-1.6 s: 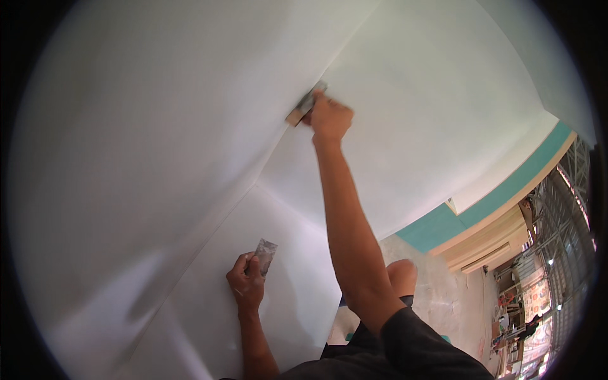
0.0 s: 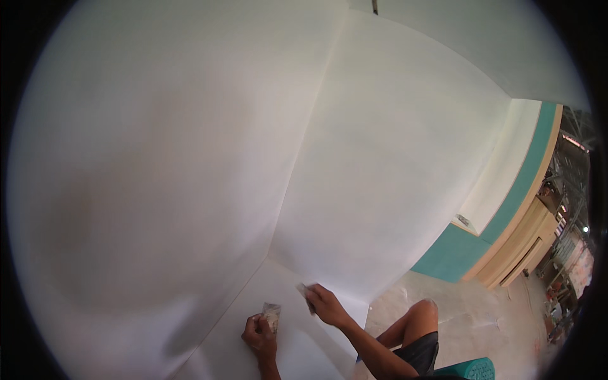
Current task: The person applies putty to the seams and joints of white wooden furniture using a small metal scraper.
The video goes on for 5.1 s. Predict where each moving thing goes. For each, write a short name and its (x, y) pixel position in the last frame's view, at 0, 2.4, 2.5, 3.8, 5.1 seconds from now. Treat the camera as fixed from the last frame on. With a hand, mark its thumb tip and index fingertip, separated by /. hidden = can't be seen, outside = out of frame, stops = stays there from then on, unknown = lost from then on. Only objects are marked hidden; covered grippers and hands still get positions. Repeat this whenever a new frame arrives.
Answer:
wide metal putty scraper: (271, 318) (248, 348) (239, 360) outside hidden
narrow metal putty scraper: (306, 297) hidden hidden hidden outside
left hand: (260, 319)/(261, 319) (232, 352)/(234, 353) (230, 360)/(230, 360) outside unknown

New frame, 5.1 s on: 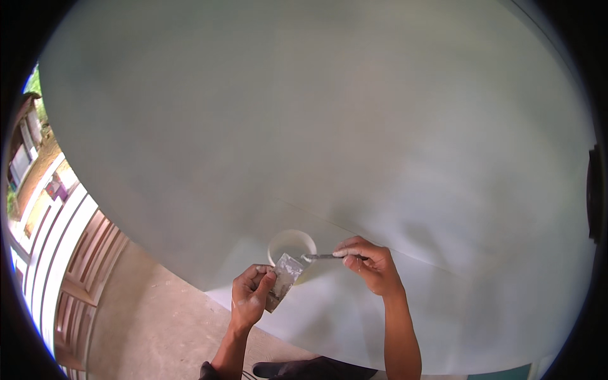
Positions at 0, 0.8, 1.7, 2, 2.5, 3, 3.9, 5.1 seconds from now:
wide metal putty scraper: (283, 280) (436, 293) (459, 297) (462, 293) (460, 296) stops
narrow metal putty scraper: (325, 256) (474, 292) (496, 314) (487, 306) (480, 301) (498, 293) (531, 252) (553, 241)
left hand: (271, 273)/(275, 273) (428, 279)/(429, 281) (461, 290)/(458, 296) (462, 289)/(460, 292) (461, 292)/(459, 295) stops
right hand: (346, 260)/(337, 254) (482, 302)/(480, 294) (494, 317)/(491, 315) (486, 308)/(489, 306) (480, 301)/(481, 301) (503, 290)/(502, 290) (543, 248)/(533, 256) (564, 236)/(556, 251)

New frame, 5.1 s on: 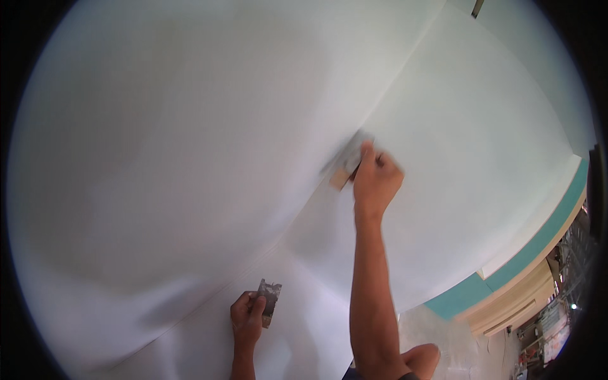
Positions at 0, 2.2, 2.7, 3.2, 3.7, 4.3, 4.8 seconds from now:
narrow metal putty scraper: (351, 161) (313, 220) (325, 198) (325, 210) (327, 206) (322, 300) (327, 284)
right hand: (369, 146)/(364, 171) (326, 202)/(321, 220) (337, 184)/(329, 202) (340, 199)/(334, 222) (339, 197)/(330, 217) (326, 290)/(319, 294) (324, 291)/(320, 287)

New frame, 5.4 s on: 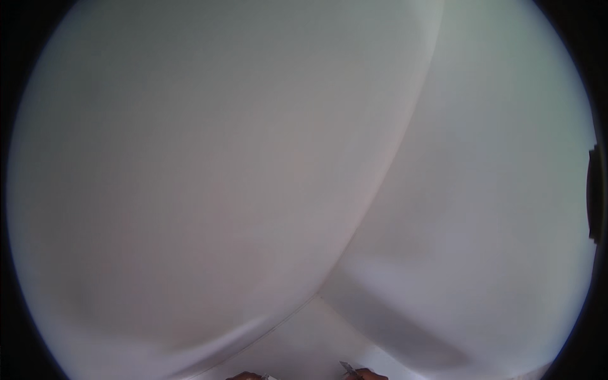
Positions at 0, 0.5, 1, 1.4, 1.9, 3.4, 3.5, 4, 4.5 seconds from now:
wide metal putty scraper: (271, 378) (290, 338) (291, 341) (279, 346) (297, 349) (350, 322) (352, 326) (355, 329) (360, 326)
narrow metal putty scraper: (351, 370) (358, 333) (346, 337) (342, 344) (365, 352) (581, 192) hidden hidden hidden
left hand: outside (279, 344)/(281, 346) (282, 348)/(284, 352) (273, 349)/(276, 351) (290, 352)/(291, 347) (345, 322)/(345, 323) (348, 323)/(348, 324) (348, 331)/(351, 332) (354, 333)/(356, 331)
right hand: (349, 377)/(348, 374) (358, 335)/(356, 333) (348, 347)/(345, 344) (341, 350)/(340, 341) (369, 358)/(369, 349) (583, 204)/(585, 202) unknown

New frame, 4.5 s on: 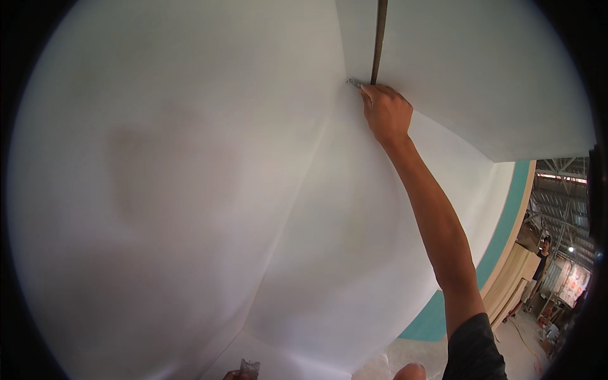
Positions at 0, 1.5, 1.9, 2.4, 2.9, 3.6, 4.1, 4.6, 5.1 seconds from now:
wide metal putty scraper: (249, 370) (250, 370) (248, 368) (245, 369) (238, 372) (239, 372) (248, 377) (250, 379) outside
narrow metal putty scraper: (360, 87) (354, 85) (351, 84) (358, 85) (365, 100) (366, 107) (277, 359) (273, 373) (281, 376)
left hand: (246, 375)/(248, 375) (243, 376)/(246, 378) (243, 377)/(245, 378) (240, 379)/(241, 379) outside (233, 379)/outside outside stops
right hand: (366, 91)/(367, 91) (359, 89)/(360, 92) (358, 89)/(359, 92) (364, 92)/(366, 95) (368, 99)/(370, 100) (369, 114)/(372, 113) (278, 358)/(274, 351) (277, 376)/(270, 372) (282, 379)/(274, 374)

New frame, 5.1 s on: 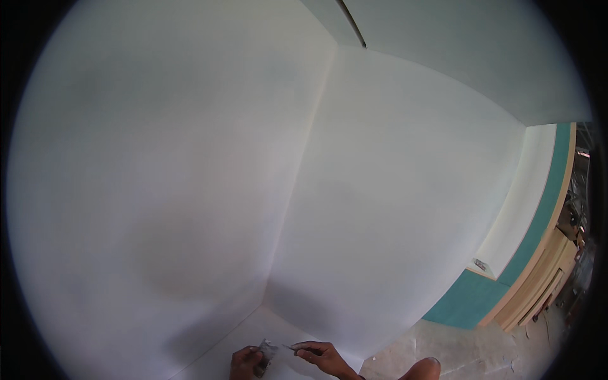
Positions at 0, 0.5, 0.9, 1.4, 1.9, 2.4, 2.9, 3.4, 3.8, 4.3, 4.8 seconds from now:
wide metal putty scraper: (266, 355) (258, 356) (249, 365) (240, 367) (230, 370) (239, 369) (241, 354) (244, 353) (240, 342) outside (255, 377)
narrow metal putty scraper: (298, 350) (293, 351) (282, 362) (279, 361) (277, 359) (275, 358) (269, 339) (270, 343) (299, 320) (319, 200) (323, 44)
left hand: (260, 352)/(265, 357) (254, 353)/(257, 358) (246, 367)/(248, 370) (224, 375)/(226, 378) (226, 372)/(227, 375) (233, 364)/(234, 368) (237, 350)/(241, 348) (239, 348)/(240, 347) (237, 342)/(238, 346) (244, 379)/outside (249, 378)/outside
right hand: (298, 352)/(292, 347) (289, 351)/(283, 348) (286, 363)/(280, 363) (276, 378)/(269, 379) (276, 376)/(269, 375) (276, 359)/(271, 359) (270, 341)/(263, 335) (269, 346)/(261, 337) (294, 327)/(287, 321) (319, 213)/(320, 195) (325, 63)/(326, 45)

